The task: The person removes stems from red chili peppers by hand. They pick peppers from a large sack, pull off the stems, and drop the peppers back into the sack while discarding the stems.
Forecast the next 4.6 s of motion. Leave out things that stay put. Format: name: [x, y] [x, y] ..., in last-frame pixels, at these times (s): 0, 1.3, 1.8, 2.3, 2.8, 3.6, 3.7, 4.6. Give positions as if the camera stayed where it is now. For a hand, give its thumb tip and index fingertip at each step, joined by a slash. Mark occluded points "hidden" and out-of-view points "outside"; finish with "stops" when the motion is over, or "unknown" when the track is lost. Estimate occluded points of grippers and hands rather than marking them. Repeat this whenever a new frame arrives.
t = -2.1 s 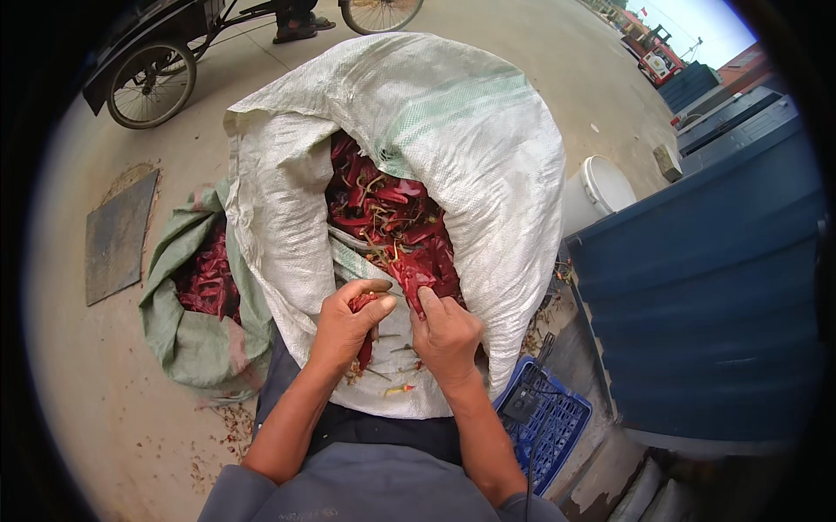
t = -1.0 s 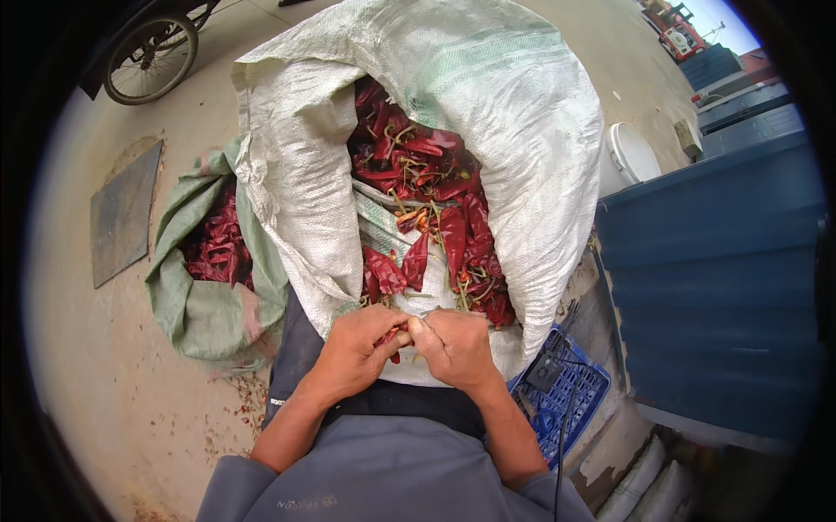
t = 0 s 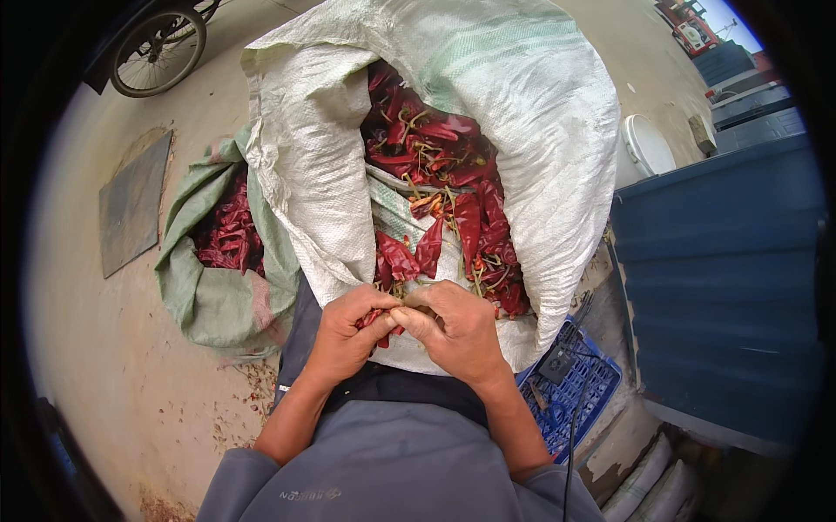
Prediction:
handful of red chili peppers: [374, 321] [365, 305] [384, 317] [354, 310] [389, 297] [378, 287] [400, 304] [407, 316]
red chili pepper: [428, 248] [457, 260] [417, 305] hidden hidden hidden hidden hidden
left hand: [398, 321]/[400, 310] [397, 308]/[386, 301] [407, 323]/[403, 306] [366, 311]/[367, 303] [393, 305]/[394, 280] [397, 298]/[386, 279] [404, 310]/[400, 292] [429, 323]/[425, 299]
right hand: [402, 314]/[413, 302] [476, 257]/[470, 272] [433, 298]/[421, 321] [390, 288]/[403, 275] [428, 304]/[436, 304] [413, 315]/[426, 302] [412, 321]/[430, 304] [498, 281]/[497, 288]

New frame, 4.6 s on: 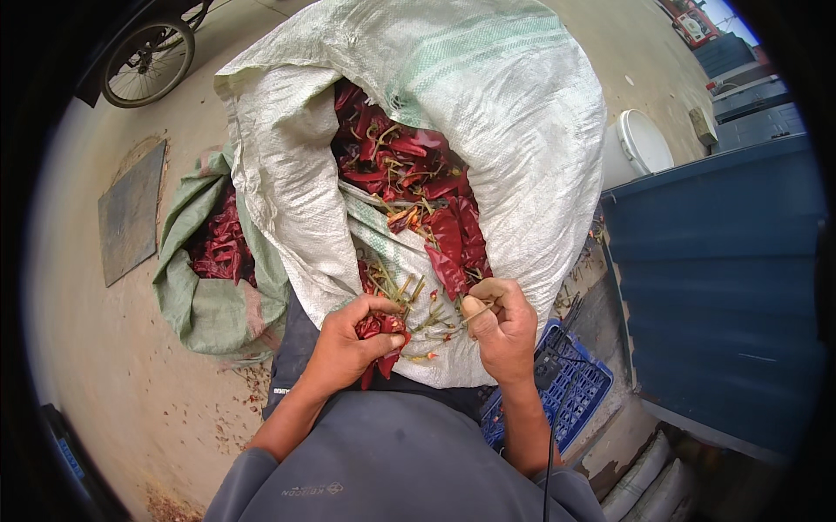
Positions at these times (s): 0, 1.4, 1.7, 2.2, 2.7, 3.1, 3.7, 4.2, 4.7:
handful of red chili peppers: [380, 331] [413, 327] [379, 325] [356, 333] [363, 301] [368, 301] [227, 266] hidden hidden
red chili pepper: [445, 235] [445, 235] [445, 235] [450, 237] [404, 281] hidden hidden hidden hidden
left hand: [402, 338]/[398, 315] [405, 334]/[421, 311] [393, 341]/[389, 316] [382, 339]/[373, 327] [390, 301]/[392, 264] [380, 300]/[377, 288] [236, 272]/[224, 255] [326, 219]/[317, 190] [355, 178]/[334, 162]
right hand: [466, 301]/[467, 305] [430, 312]/[426, 322] [435, 302]/[427, 313] [447, 269]/[464, 262] [421, 304]/[432, 299] [415, 315]/[414, 287] [405, 306]/[410, 304] [400, 294]/[413, 297] [407, 291]/[414, 289]

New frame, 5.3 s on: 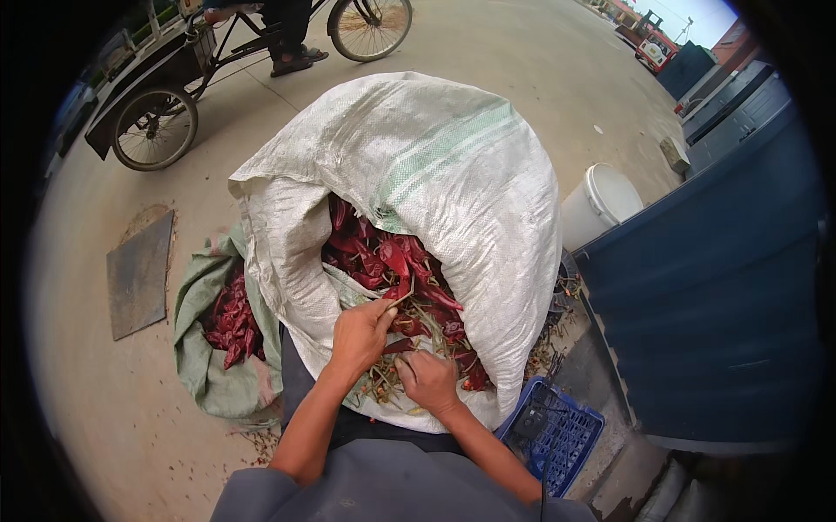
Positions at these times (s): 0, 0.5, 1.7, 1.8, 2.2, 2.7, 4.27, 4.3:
handful of red chili peppers: hidden hidden [361, 376] [359, 374] [367, 370] [390, 395] [363, 373] [364, 370]
left hand: [392, 313]/[392, 305] [395, 383]/[403, 362] [372, 374]/[374, 357] [361, 356]/[364, 354] [387, 368]/[385, 351] [396, 396]/[404, 375] [385, 375]/[382, 357] [384, 371]/[381, 352]
right hand: [401, 361]/[407, 362] [409, 354]/[406, 358] [385, 384]/[398, 374] [391, 370]/[405, 358] [410, 344]/[417, 342] [400, 381]/[421, 384] [399, 383]/[402, 389] [398, 384]/[403, 390]

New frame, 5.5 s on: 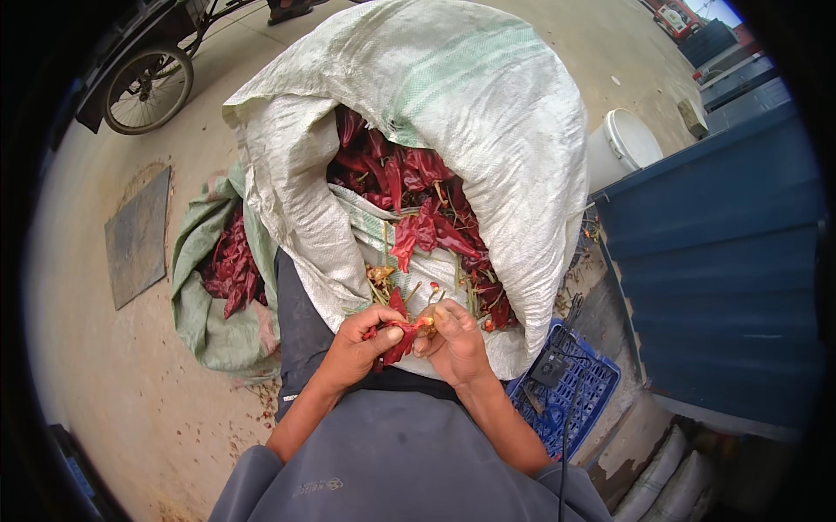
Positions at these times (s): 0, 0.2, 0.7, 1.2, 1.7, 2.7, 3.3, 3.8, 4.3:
handful of red chili peppers: [395, 339] [377, 323] [395, 242] [380, 277] [357, 298] [404, 327] [406, 346] [347, 341] [343, 327]
left hand: [398, 333]/[403, 327] [379, 302]/[389, 291] [397, 245]/[391, 232] [391, 271]/[389, 260] [374, 301]/[371, 280] [413, 330]/[419, 311] [425, 347]/[427, 336] [346, 313]/[352, 313] [366, 324]/[367, 314]
right hand: [439, 311]/[427, 318] [474, 302]/[465, 300] [471, 307]/[462, 308] [430, 297]/[422, 297] [415, 276]/[429, 269] [423, 319]/[437, 317] [480, 304]/[466, 322] [453, 296]/[466, 291] [405, 326]/[400, 317]

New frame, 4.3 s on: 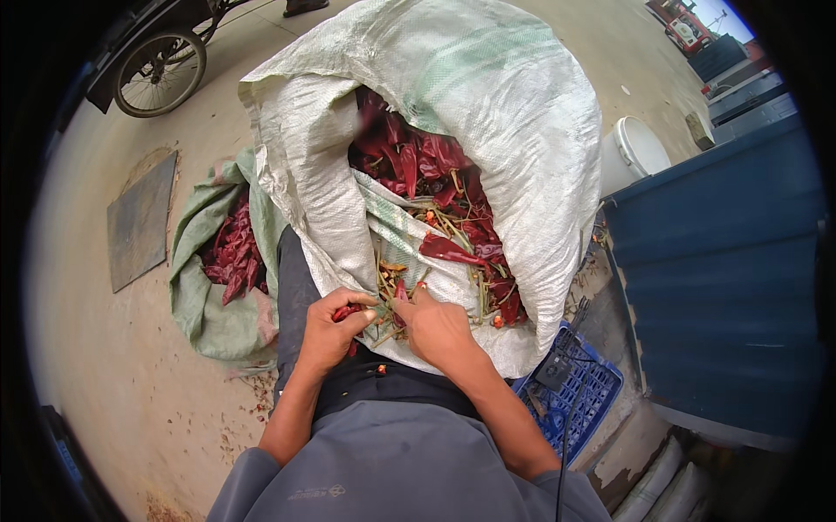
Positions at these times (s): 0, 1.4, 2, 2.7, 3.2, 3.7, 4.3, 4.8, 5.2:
handful of red chili peppers: [347, 316] [412, 274] [414, 319] [414, 309] [395, 304] [396, 289] [410, 166] [410, 249] [383, 272]
red chili pepper: [447, 249] [447, 249] [447, 249] [447, 249] [444, 247] [410, 282] hidden hidden hidden
left hand: [372, 314]/[373, 304] [418, 280]/[412, 260] [417, 317]/[417, 307] [435, 311]/[434, 299] [417, 290]/[413, 282] [423, 290]/[416, 280] [426, 168]/[402, 159] [413, 253]/[421, 228] [424, 321]/[428, 291]
right hand: [411, 319]/[406, 310] [449, 316]/[472, 314] [434, 304]/[442, 298] [462, 277]/[452, 288] [452, 272]/[464, 249] [426, 293]/[430, 280] [438, 289]/[442, 290] [448, 276]/[454, 272] [436, 309]/[441, 302]

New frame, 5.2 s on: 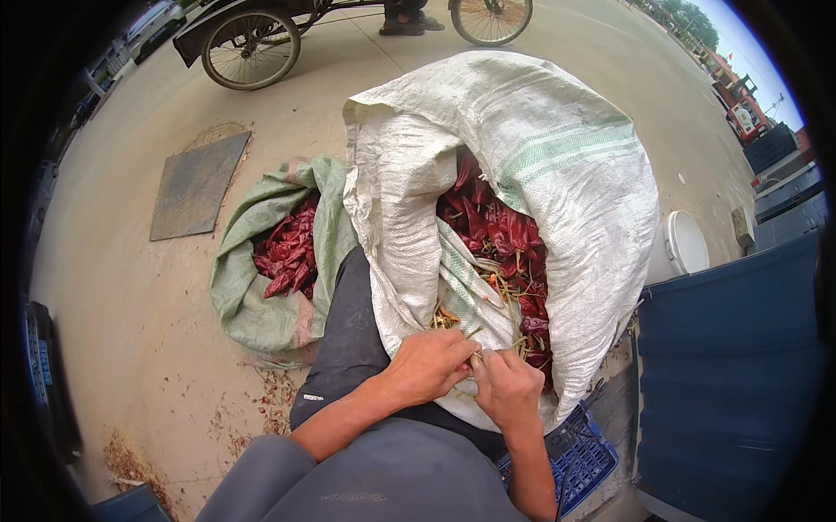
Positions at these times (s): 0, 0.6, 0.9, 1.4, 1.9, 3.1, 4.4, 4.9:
handful of red chili peppers: [443, 320] [395, 345] [293, 220] hidden hidden hidden hidden hidden
small red chili pepper: hidden hidden hidden hidden [447, 284] [464, 357] [429, 224] [472, 350]
left hand: [464, 371]/[475, 346] [414, 342]/[415, 335] [294, 226]/[269, 202] [453, 255]/[450, 244] [444, 310]/[448, 297] [462, 361]/[461, 354] [438, 227]/[430, 220] [480, 350]/[489, 332]
right hand: [478, 363]/[485, 359] [541, 317]/[527, 320] [483, 355]/[474, 352] [470, 361]/[458, 354] [466, 357]/[451, 356] [471, 355]/[481, 353] [482, 351]/[474, 358] [491, 341]/[500, 345]

